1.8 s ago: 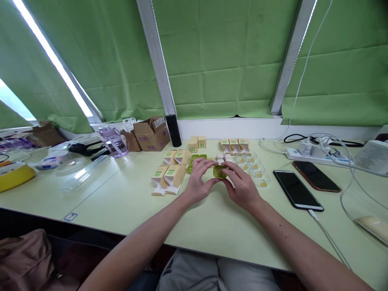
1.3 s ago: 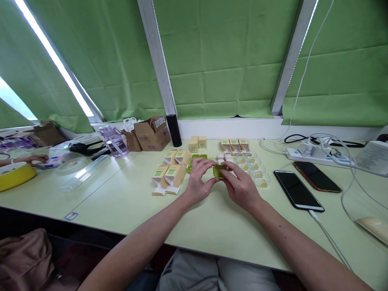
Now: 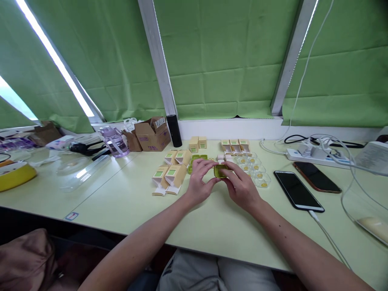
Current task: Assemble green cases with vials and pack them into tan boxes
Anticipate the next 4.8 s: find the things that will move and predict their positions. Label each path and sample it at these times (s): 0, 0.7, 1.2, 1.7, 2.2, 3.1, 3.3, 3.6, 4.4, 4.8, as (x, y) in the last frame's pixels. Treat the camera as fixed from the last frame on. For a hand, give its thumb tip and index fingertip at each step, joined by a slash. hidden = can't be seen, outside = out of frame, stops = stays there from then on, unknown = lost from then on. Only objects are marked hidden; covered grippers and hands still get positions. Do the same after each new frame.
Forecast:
green square cap: (220, 171) (222, 169) (221, 169) (222, 170) (220, 172) (213, 168) stops
left hand: (221, 177)/(219, 165) (216, 172)/(218, 165) (216, 170)/(215, 168) (219, 177)/(216, 161) (217, 177)/(222, 166) (217, 177)/(209, 163) (218, 177)/(209, 163) (214, 172)/(205, 160) stops
right hand: (225, 177)/(217, 171) (226, 174)/(226, 166) (223, 178)/(224, 164) (225, 177)/(226, 166) (223, 178)/(223, 166) (225, 176)/(223, 170) (227, 176)/(226, 173) (224, 171)/(225, 168) (228, 171)/(232, 164) (228, 171)/(231, 164)

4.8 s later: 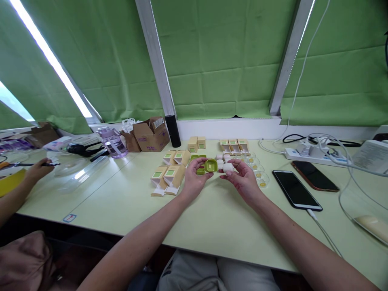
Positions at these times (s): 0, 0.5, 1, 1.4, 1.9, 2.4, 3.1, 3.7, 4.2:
green square cap: (211, 166) (212, 167) (215, 171) (216, 172) (217, 173) (215, 169) stops
white inner cap: (228, 167) (225, 167) (222, 171) (222, 171) (222, 172) (221, 169) (220, 173) (217, 172) (216, 172)
left hand: (213, 173)/(207, 160) (211, 175)/(209, 162) (214, 177)/(214, 165) (215, 178)/(216, 167) (218, 180)/(217, 168) (219, 176)/(216, 162) (219, 174)/(223, 163) (218, 172)/(220, 162) (219, 171)/(219, 163)
right hand: (226, 171)/(230, 164) (225, 169)/(225, 162) (220, 172)/(220, 168) (220, 171)/(220, 170) (220, 171)/(220, 172) (225, 168)/(222, 173) (221, 178)/(217, 169) (220, 177)/(215, 166) (222, 177)/(215, 166)

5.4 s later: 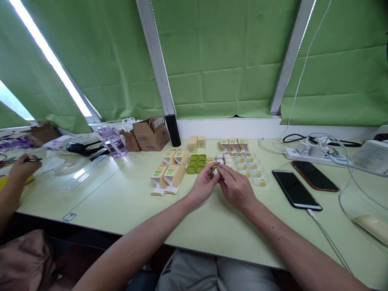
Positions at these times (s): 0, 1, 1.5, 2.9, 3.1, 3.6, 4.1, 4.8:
green square cap: (214, 169) (214, 169) (217, 167) (219, 171) (219, 170) (211, 162) (207, 160) (203, 160)
clear square jar with yellow center: (262, 182) (262, 182) (262, 182) (262, 182) (262, 182) (256, 180) (222, 184) (220, 169)
left hand: (221, 174)/(220, 163) (221, 173)/(220, 163) (219, 172)/(217, 161) (217, 177)/(219, 163) (219, 177)/(218, 164) (213, 165)/(211, 164) (210, 163)/(208, 162) (205, 160)/(204, 160)
right hand: (222, 176)/(215, 167) (221, 176)/(215, 168) (221, 175)/(220, 163) (226, 164)/(224, 175) (228, 162)/(224, 175) (259, 176)/(260, 178) (232, 187)/(228, 188) (222, 173)/(220, 166)

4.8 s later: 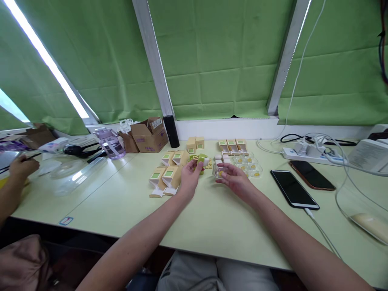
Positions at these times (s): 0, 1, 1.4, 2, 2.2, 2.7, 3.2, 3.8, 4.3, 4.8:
green square cap: (201, 161) (205, 160) (207, 161) (209, 163) (210, 164) (211, 166) (212, 169) (214, 169) (216, 168) (217, 167)
left hand: (203, 161)/(203, 161) (206, 162)/(206, 163) (208, 164)/(207, 165) (211, 166)/(210, 166) (213, 168)/(211, 167) (214, 170)/(213, 167) (215, 173)/(211, 166) (215, 172)/(210, 165) (218, 175)/(212, 165) (215, 172)/(211, 161)
right hand: (220, 173)/(218, 167) (224, 169)/(222, 163) (226, 168)/(221, 163) (223, 171)/(221, 164) (220, 174)/(221, 165) (216, 177)/(218, 166) (214, 181)/(217, 168) (213, 179)/(218, 166) (216, 174)/(219, 166) (218, 172)/(221, 164)

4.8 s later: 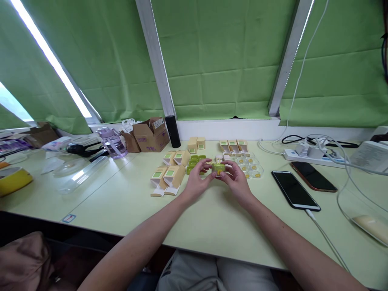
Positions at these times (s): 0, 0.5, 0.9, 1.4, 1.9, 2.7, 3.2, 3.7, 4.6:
green square cap: (218, 167) (223, 164) (224, 166) (218, 173) (214, 182) stops
clear square jar with yellow center: (219, 172) (222, 166) (220, 165) (218, 180) (214, 188) (214, 192) stops
tan box with green label: (224, 145) (224, 145) (224, 145) (224, 145) (224, 145) (224, 144) (220, 135) (236, 148) (220, 166)
left hand: (216, 172)/(212, 161) (203, 167)/(205, 164) (203, 169)/(205, 166) (202, 162)/(205, 157) (217, 155)/(221, 148) (226, 154)/(225, 153) (215, 143)/(215, 140) (213, 175)/(224, 157) (214, 169)/(214, 157)
right hand: (219, 171)/(222, 164) (229, 167)/(229, 162) (225, 170)/(228, 161) (216, 181)/(220, 166) (217, 192)/(211, 179) (223, 179)/(219, 167) (232, 164)/(232, 159) (234, 155)/(235, 153) (230, 171)/(225, 157)

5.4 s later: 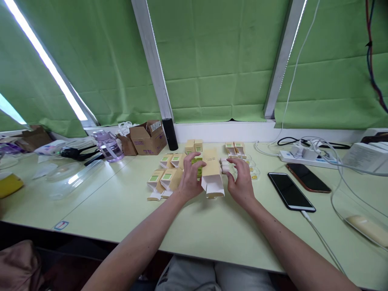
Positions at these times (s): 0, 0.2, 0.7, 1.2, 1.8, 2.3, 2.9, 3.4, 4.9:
tan box with green label: (212, 170) (202, 165) (208, 156) (214, 163) (215, 167) (214, 169) (216, 170) (219, 167) (213, 165)
left hand: (208, 173)/(205, 165) (208, 169)/(199, 158) (202, 160)/(200, 154) (208, 162)/(203, 156) (213, 172)/(211, 162) (213, 170)/(211, 163) (215, 171)/(212, 163) (214, 180)/(215, 158) (212, 170)/(208, 161)
right hand: (229, 173)/(227, 161) (229, 173)/(227, 161) (225, 173)/(224, 160) (222, 173)/(218, 161) (221, 174)/(219, 159) (220, 174)/(219, 160) (220, 173)/(219, 160) (223, 168)/(223, 158) (219, 174)/(218, 162)

